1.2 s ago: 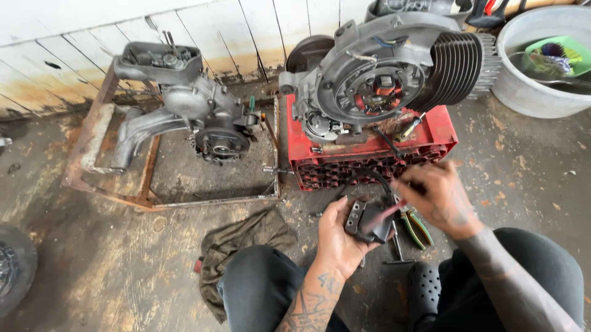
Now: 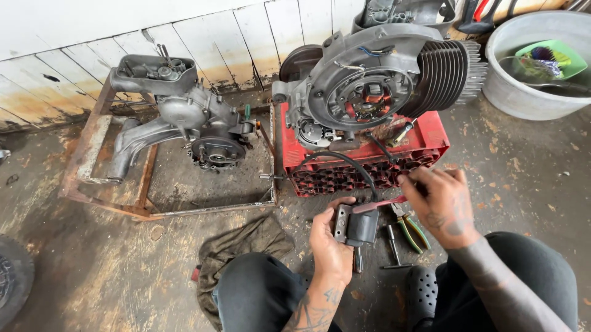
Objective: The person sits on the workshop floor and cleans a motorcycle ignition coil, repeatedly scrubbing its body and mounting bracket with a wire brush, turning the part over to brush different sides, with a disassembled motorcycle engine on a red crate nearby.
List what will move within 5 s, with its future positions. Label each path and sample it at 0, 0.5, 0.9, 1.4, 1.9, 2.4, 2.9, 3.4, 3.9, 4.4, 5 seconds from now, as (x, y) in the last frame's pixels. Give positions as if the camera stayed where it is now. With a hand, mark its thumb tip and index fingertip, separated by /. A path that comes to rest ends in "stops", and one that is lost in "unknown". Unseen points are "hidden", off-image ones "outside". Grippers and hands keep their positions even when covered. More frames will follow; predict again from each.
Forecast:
black ignition coil with bracket and cable: (357, 225) (371, 234) (366, 231) (374, 237) (376, 238) (381, 241) (389, 258) (380, 250) (382, 251) (372, 248) (369, 243)
red-handled wire brush: (381, 204) (380, 203) (376, 218) (380, 212) (375, 229) (382, 208) (382, 227) (387, 231) (384, 222) (391, 215) (391, 208)
left hand: (330, 212)/(350, 200) (336, 212)/(369, 200) (331, 210)/(362, 200) (341, 210)/(374, 206) (353, 226)/(375, 209) (360, 222)/(376, 208) (368, 231)/(399, 227) (373, 225)/(375, 221) (378, 223)/(387, 223) (361, 226)/(375, 219) (359, 222)/(373, 218)
right hand: (401, 181)/(410, 182) (400, 175)/(407, 180) (383, 191)/(395, 191) (392, 187)/(402, 184) (382, 202)/(387, 199) (394, 185)/(401, 183) (387, 203)/(395, 195) (389, 208)/(391, 198) (390, 200)/(397, 200) (400, 192)/(404, 194) (406, 186)/(409, 189)

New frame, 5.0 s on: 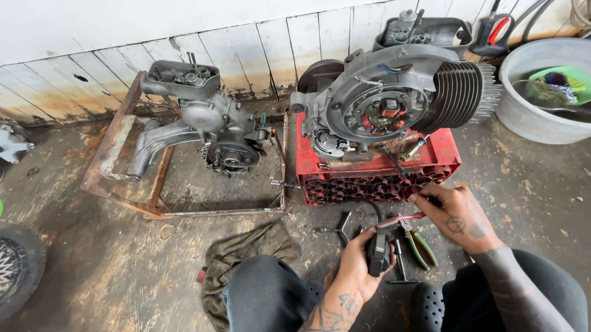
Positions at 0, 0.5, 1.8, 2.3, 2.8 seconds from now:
red-handled wire brush: (402, 219) (401, 229) (401, 221) (400, 225) (398, 235)
right hand: (418, 198)/(421, 201) (408, 208)/(412, 212) (417, 201)/(421, 203) (410, 207)/(413, 210) (405, 211)/(411, 207)

